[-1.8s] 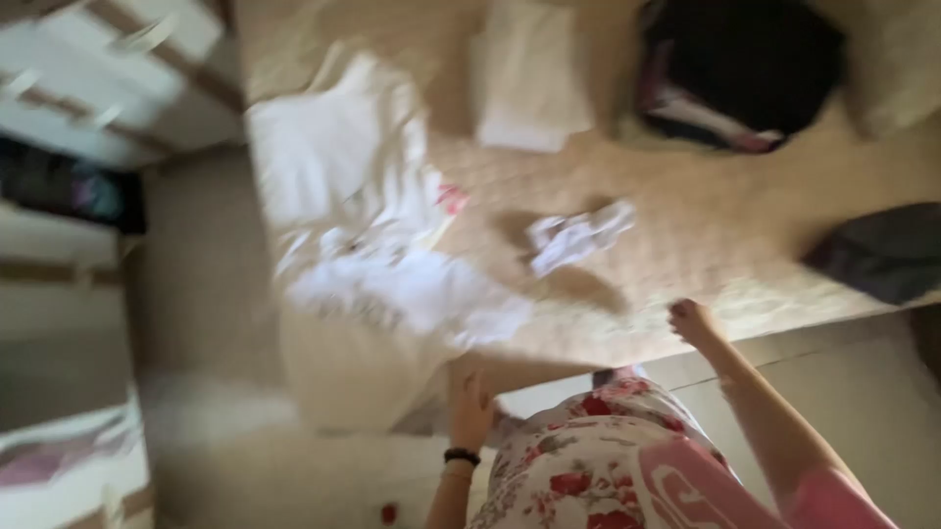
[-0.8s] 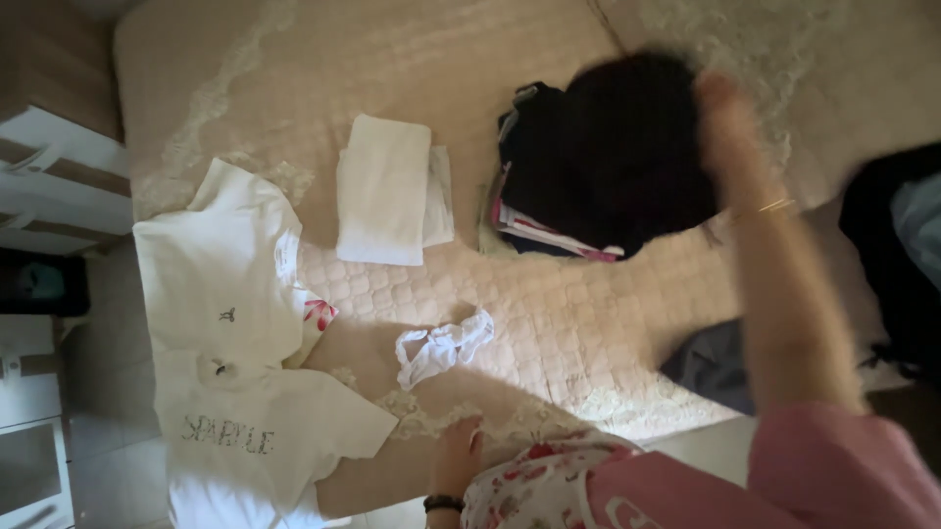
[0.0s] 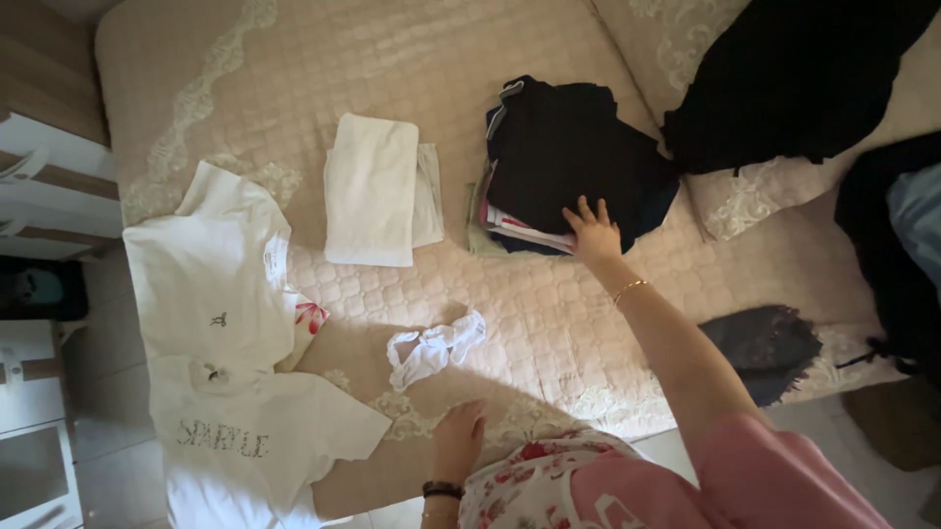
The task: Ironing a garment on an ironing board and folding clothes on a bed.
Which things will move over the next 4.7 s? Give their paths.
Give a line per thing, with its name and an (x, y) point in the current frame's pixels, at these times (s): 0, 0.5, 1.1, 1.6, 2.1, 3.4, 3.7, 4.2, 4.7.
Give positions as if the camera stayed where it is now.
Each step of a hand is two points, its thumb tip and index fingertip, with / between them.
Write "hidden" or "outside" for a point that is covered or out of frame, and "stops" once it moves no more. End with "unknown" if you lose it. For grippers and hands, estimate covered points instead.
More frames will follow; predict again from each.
small folded black garment: (570, 159) (591, 165) (516, 310) (465, 335) (524, 353) (684, 147) (684, 147) hidden hidden
pale blue pillowcase with red stripes: (523, 228) (523, 228) (523, 228) (523, 228) (523, 228) (539, 220) (449, 432) outside outside
left hand: (483, 419)/(482, 401) (487, 420)/(485, 406) (451, 354)/(460, 327) (494, 382)/(478, 333) (454, 376)/(486, 356) (441, 417)/(453, 396) (409, 452)/(427, 424) outside outside
right hand: (566, 239)/(564, 208) (606, 119)/(601, 108) (572, 265)/(552, 254) (524, 401)/(495, 330) (578, 320)/(550, 316) (550, 241)/(542, 234) (465, 389)/(458, 386) outside outside

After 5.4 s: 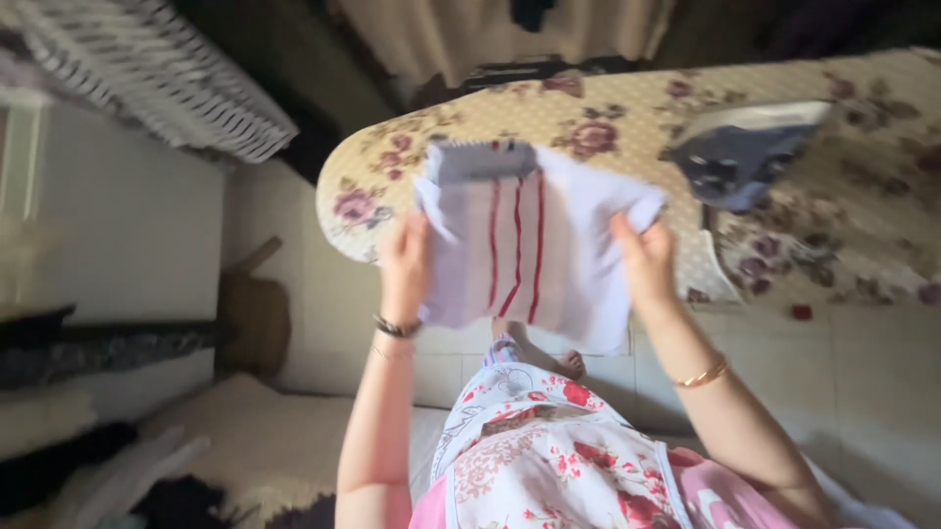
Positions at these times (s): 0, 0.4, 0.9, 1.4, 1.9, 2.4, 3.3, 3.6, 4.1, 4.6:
pale blue pillowcase with red stripes: (529, 242) (362, 133) (393, 10) outside outside (433, 94) (445, 137) (447, 138) (436, 140) (463, 148)
left hand: (423, 220)/(430, 220) (444, 199)/(445, 196) (350, 34)/(335, 26) outside outside (345, 216)/(352, 210) (402, 245)/(390, 214) (389, 206)/(384, 203) (416, 211)/(405, 181) (485, 208)/(487, 201)
right hand: (613, 219)/(605, 219) (473, 199)/(471, 133) unknown

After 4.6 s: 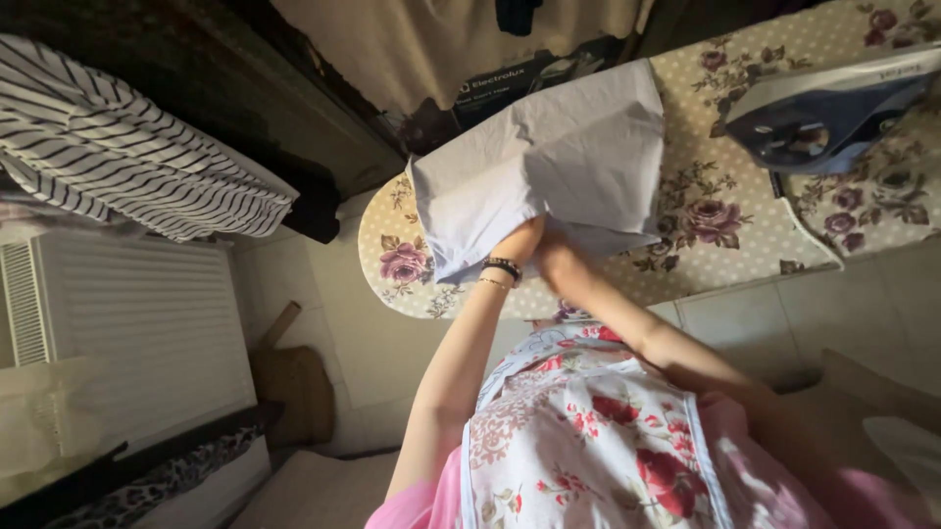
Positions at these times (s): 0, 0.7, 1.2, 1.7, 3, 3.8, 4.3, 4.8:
pale blue pillowcase with red stripes: (541, 169) (550, 171) (543, 171) (545, 167) (527, 160) (541, 170) (536, 159) (518, 162)
dark blue steam iron: (823, 118) (823, 118) (823, 118) (823, 118) (656, 239) (660, 227) (628, 205) (609, 217)
left hand: (539, 220)/(538, 212) (490, 242)/(484, 220) (519, 242)/(520, 231) (527, 180)/(541, 179) (591, 172)/(594, 150) (562, 187)/(559, 180) (504, 199)/(506, 193) (487, 273)/(461, 242)
right hand: (545, 255)/(546, 247) (618, 171)/(622, 164) (633, 191)/(634, 177) (740, 175)/(781, 183) (649, 221)/(667, 230) (645, 208)/(666, 223) (593, 195)/(629, 202) (582, 215)/(608, 198)

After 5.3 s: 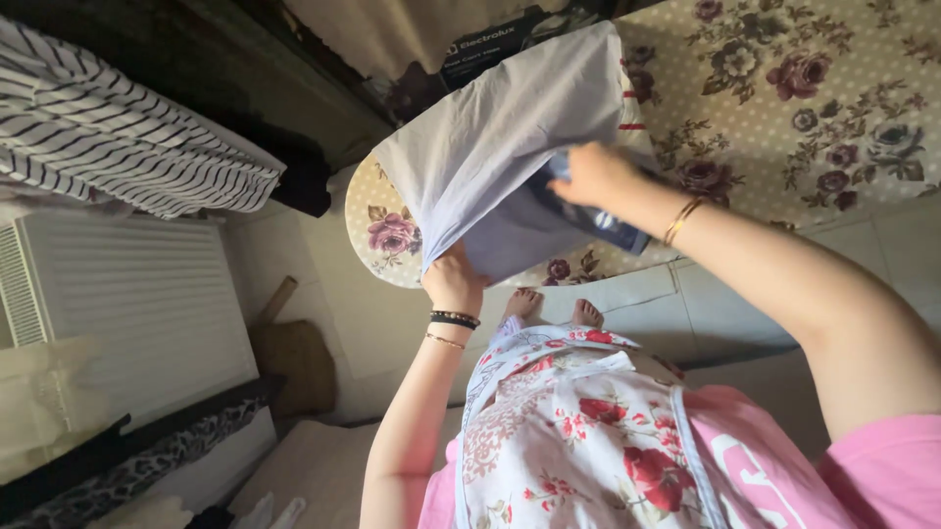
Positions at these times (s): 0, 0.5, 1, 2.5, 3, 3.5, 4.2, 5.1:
pale blue pillowcase with red stripes: (503, 150) (499, 146) (512, 144) (499, 162) (521, 152) (524, 159) (512, 161) (513, 156)
dark blue steam iron: (591, 203) (598, 207) (610, 219) (622, 204) (824, 85) (874, 96) (841, 105) (841, 105)
left hand: (490, 277)/(456, 233) (484, 238)/(465, 225) (470, 252)/(474, 256) (464, 291)/(449, 264) (466, 290)/(452, 289) (460, 298)/(453, 301) (450, 288)/(443, 282) (430, 292)/(423, 272)
right hand: (551, 192)/(577, 173) (560, 190)/(593, 174) (593, 246)/(610, 217) (591, 211)/(615, 188) (835, 89)/(863, 91) (830, 131)/(840, 122) (633, 148)/(635, 136) (693, 196)/(688, 179)

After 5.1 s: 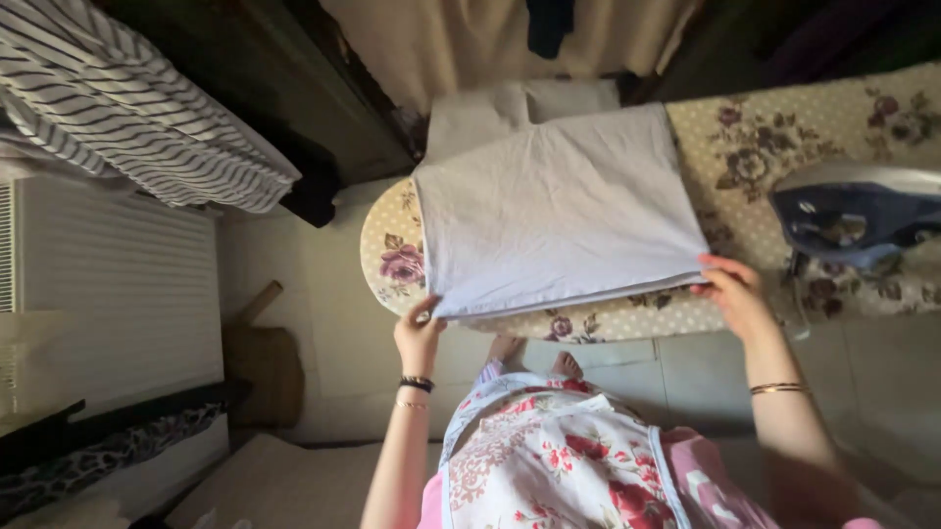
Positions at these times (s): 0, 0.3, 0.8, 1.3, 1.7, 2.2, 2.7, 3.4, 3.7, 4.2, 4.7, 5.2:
pale blue pillowcase with red stripes: (551, 206) (550, 225) (552, 237) (551, 233) (539, 206) (527, 207) (527, 207) (528, 220) (540, 212) (540, 207) (545, 209) (536, 216)
dark blue steam iron: (856, 216) (856, 216) (856, 216) (724, 221) (511, 269) (498, 276) (476, 297) (649, 237) (636, 246) (603, 268) (710, 272) (607, 281)
left hand: (443, 321)/(439, 300) (438, 339)/(434, 324) (429, 295)/(427, 305) (446, 313)/(435, 324) (449, 329)/(452, 331) (433, 348)/(440, 348) (329, 373)/(346, 369) (436, 286)/(428, 302) (431, 287)/(428, 305) (431, 288)/(428, 308) (432, 287)/(428, 307) (442, 319)/(419, 316)
right hand: (708, 272)/(704, 255) (686, 287)/(695, 278) (799, 261)/(866, 264) (729, 237)/(758, 208) (481, 290)/(498, 258) (480, 310)/(498, 279) (457, 339)/(474, 305) (632, 240)/(660, 215) (616, 274)/(640, 242) (594, 317)/(606, 281) (697, 291)/(726, 270) (576, 301)/(605, 274)

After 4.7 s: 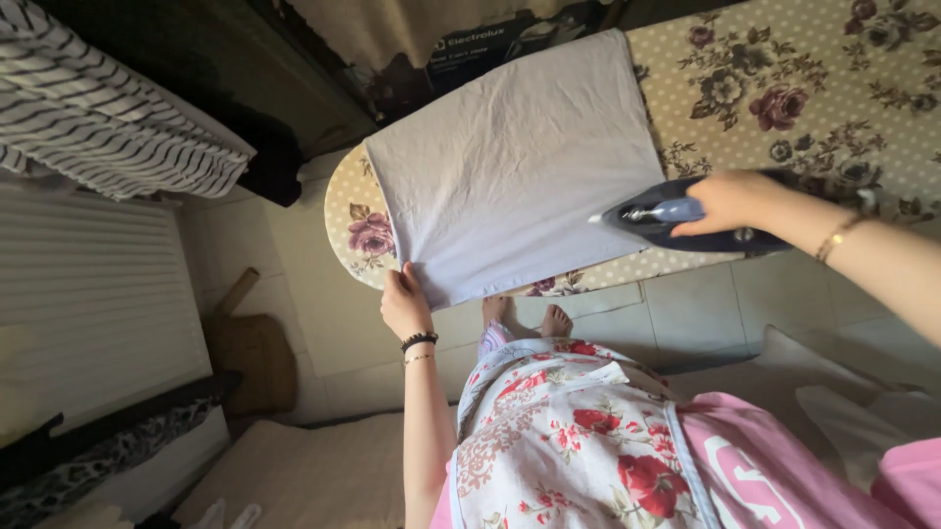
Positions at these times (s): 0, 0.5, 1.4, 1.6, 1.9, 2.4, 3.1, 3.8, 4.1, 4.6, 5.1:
pale blue pillowcase with red stripes: (515, 169) (506, 178) (499, 166) (493, 169) (498, 168) (491, 176) (491, 176) (487, 176) (514, 171) stops
dark blue steam iron: (691, 216) (587, 237) (433, 189) (452, 238) (453, 211) (397, 198) (433, 260) (640, 187) (631, 175) (659, 95) (526, 66)
left hand: (407, 264)/(406, 285) (423, 295)/(398, 294) (424, 311)/(421, 309) (424, 314)/(421, 311) (422, 313)/(420, 311) (417, 327)/(411, 316) (320, 327)/(320, 323) (399, 252)/(378, 243) (389, 206)/(366, 192) (399, 185)/(371, 163) (387, 186)/(364, 163)
right hand: (679, 237)/(706, 212) (557, 262)/(584, 231) (391, 206)/(418, 175) (426, 271)/(447, 241) (410, 211)/(443, 190) (344, 185)/(382, 188) (393, 265)/(426, 254) (623, 158)/(653, 178) (602, 157)/(635, 156) (636, 56)/(669, 78) (494, 68)/(526, 32)

